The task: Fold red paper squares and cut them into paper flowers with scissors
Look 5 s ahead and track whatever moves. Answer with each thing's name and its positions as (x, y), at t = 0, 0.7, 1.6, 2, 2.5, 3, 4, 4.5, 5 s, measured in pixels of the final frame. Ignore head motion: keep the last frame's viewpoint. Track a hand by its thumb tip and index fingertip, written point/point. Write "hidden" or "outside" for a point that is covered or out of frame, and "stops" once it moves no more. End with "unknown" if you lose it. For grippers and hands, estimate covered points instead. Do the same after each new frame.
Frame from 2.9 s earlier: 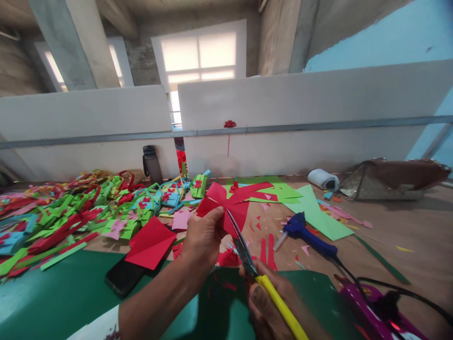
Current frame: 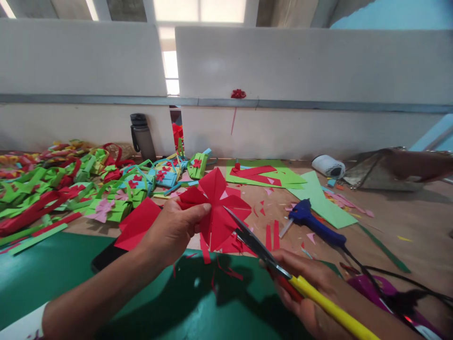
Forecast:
scissors with yellow and red handles: (287, 277) (286, 276) (285, 277) (284, 275) (283, 276) (284, 277) (285, 275) (286, 274) (307, 244)
left hand: (218, 204)/(214, 203) (219, 207)/(215, 206) (220, 206)/(217, 204) (220, 205)/(218, 201) (219, 207)/(218, 202) (220, 209)/(223, 202) (222, 209)/(225, 195) (221, 208)/(223, 201) (222, 210)/(221, 209)
right hand: (278, 303)/(254, 272) (277, 305)/(263, 290) (268, 299)/(253, 270) (272, 298)/(255, 275) (274, 306)/(264, 292) (268, 302)/(256, 271) unknown

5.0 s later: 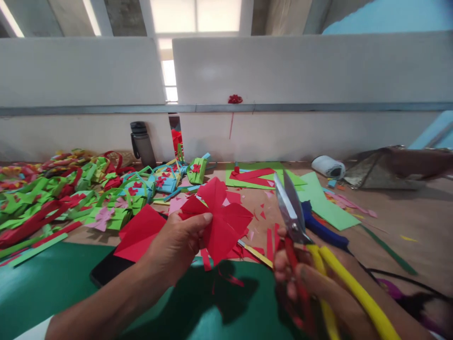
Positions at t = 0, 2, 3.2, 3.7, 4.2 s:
scissors with yellow and red handles: (304, 247) hidden (287, 289) (286, 298) (283, 296)
red paper flower cutout: (215, 215) (203, 204) (211, 212) (215, 212) (218, 213)
left hand: (219, 215)/(219, 215) (204, 204)/(204, 204) (215, 210)/(212, 212) (221, 212)/(212, 211) (225, 215)/(216, 215)

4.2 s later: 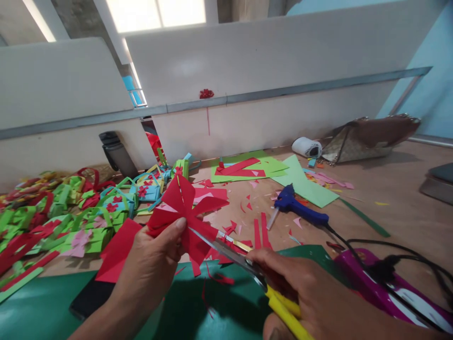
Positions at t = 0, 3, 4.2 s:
scissors with yellow and red handles: (265, 287) (279, 256) (252, 230)
red paper flower cutout: (187, 218) (185, 216) (217, 263)
left hand: (196, 218)/(184, 221) (189, 216)/(192, 220) (194, 236)/(208, 251)
right hand: (266, 325)/(244, 279) (260, 270)/(252, 242) (241, 269)/(229, 226)

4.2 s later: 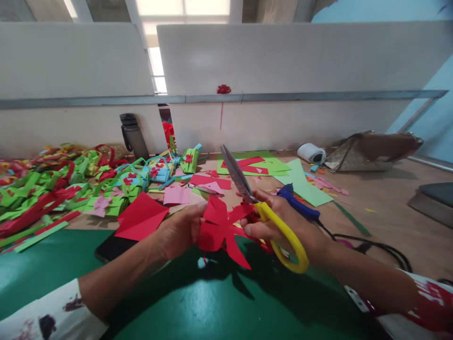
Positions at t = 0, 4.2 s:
scissors with yellow and red handles: (256, 206) (256, 242)
red paper flower cutout: (225, 227) (207, 209)
left hand: (209, 203)/(218, 218) (210, 203)/(213, 200)
right hand: (244, 232)/(237, 202) (254, 255)/(238, 241)

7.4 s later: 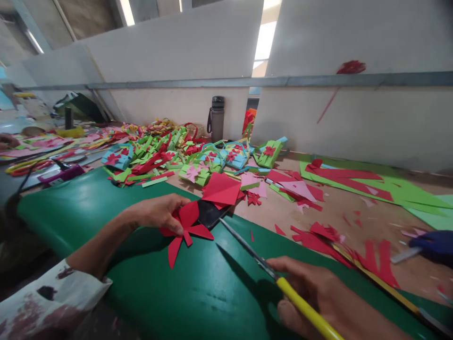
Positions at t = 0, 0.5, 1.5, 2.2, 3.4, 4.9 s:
scissors with yellow and red handles: hidden (248, 262) (329, 261) (394, 276) stops
red paper square: (222, 190) (222, 190) (288, 209) (359, 278) (347, 274) (330, 295)
left hand: (187, 237)/(189, 226) (181, 209)/(189, 188) (266, 199)/(276, 203) (345, 276)/(338, 275) (326, 253)/(327, 257) (333, 248)/(323, 242)

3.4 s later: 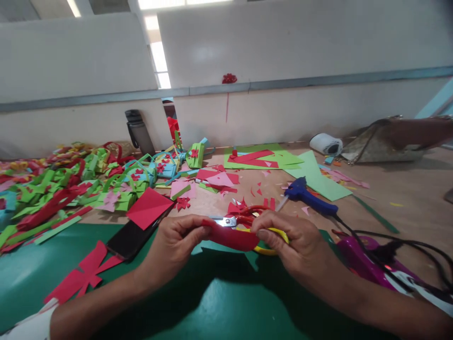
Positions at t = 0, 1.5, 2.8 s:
red paper square: (230, 237) (221, 260) (224, 276)
left hand: (212, 229)/(216, 231) (215, 222)/(214, 220) (211, 293)/(216, 301)
right hand: (255, 227)/(254, 241) (240, 241)/(237, 243) (240, 296)/(237, 303)

